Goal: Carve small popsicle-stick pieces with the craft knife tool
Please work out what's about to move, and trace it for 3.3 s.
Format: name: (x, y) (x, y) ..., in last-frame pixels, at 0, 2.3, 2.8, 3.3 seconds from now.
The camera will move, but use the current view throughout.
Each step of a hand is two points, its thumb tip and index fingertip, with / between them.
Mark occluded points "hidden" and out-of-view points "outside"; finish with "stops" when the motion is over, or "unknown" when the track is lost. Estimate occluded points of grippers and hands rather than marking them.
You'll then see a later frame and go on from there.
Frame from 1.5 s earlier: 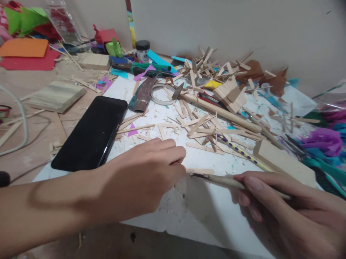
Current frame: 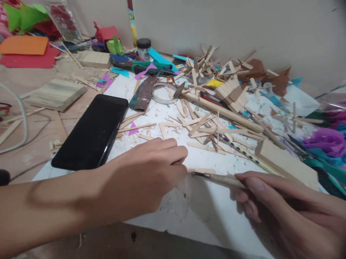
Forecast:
wooden-handled craft knife: (237, 183) hidden hidden (253, 182)
small popsicle stick piece: (198, 171) (198, 170) (199, 171) (203, 196)
left hand: (170, 176)/(172, 185) (171, 180)/(172, 186) (171, 180)/(171, 187) (168, 184)/(173, 193)

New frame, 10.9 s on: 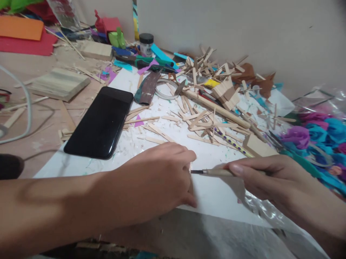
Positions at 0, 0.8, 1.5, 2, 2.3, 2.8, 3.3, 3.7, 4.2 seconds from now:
wooden-handled craft knife: (228, 173) (230, 174) (230, 179) (229, 179) (231, 176) (238, 170) (239, 172) (241, 173) (235, 179)
small popsicle stick piece: (191, 175) (191, 175) (189, 178) (190, 179) (190, 179) (191, 177) (198, 172) (204, 173) (199, 170)
left hand: (194, 193)/(185, 179) (193, 199)/(184, 179) (192, 201)/(188, 177) (192, 202)/(184, 178) (194, 202)/(180, 177) (198, 200)/(191, 181) (195, 187)/(192, 179) (180, 168)/(190, 177) (180, 163)/(186, 177)
right hand: (224, 169)/(230, 189) (231, 177)/(225, 179) (230, 183)/(223, 185) (230, 176)/(228, 189) (234, 174)/(227, 176) (237, 166)/(231, 168) (236, 168)/(227, 169) (240, 171)/(233, 171) (235, 178)/(226, 177)

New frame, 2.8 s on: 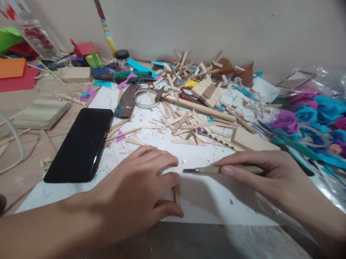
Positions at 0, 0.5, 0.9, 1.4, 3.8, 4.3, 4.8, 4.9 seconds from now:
wooden-handled craft knife: (221, 170) (222, 171) (225, 172) (220, 179) (217, 183) (217, 179) (214, 180) (212, 179)
small popsicle stick piece: (177, 184) (180, 178) (188, 178) (182, 176) (183, 176) (180, 175) stops
left hand: (185, 208)/(177, 188) (178, 195)/(175, 187) (163, 177)/(175, 184) (161, 172)/(172, 185) (160, 172)/(161, 188) (160, 170)/(167, 185) (162, 171)/(162, 189) (161, 172)/(162, 189)
right hand: (217, 166)/(214, 168) (217, 168)/(213, 169) (222, 170)/(218, 170) (219, 178)/(213, 178) (221, 189)/(202, 183) (226, 184)/(207, 173) (219, 186)/(199, 175) (219, 186)/(199, 176)

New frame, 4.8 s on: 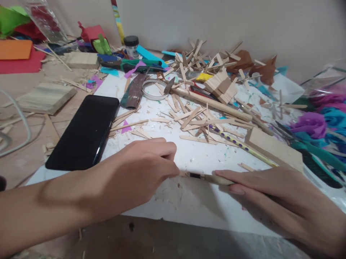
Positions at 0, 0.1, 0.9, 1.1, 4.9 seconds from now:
wooden-handled craft knife: (227, 182) (225, 182) (231, 174) (232, 178) (218, 184)
small popsicle stick piece: (187, 173) (186, 173) (186, 168) (189, 163) (179, 172)
left hand: (168, 168)/(167, 187) (168, 168)/(167, 187) (173, 169)/(166, 186) (177, 171)/(182, 174) (184, 198)/(188, 156)
right hand: (232, 190)/(210, 175) (232, 189)/(210, 176) (236, 180)/(213, 170) (240, 182)/(217, 170) (230, 188)/(205, 179)

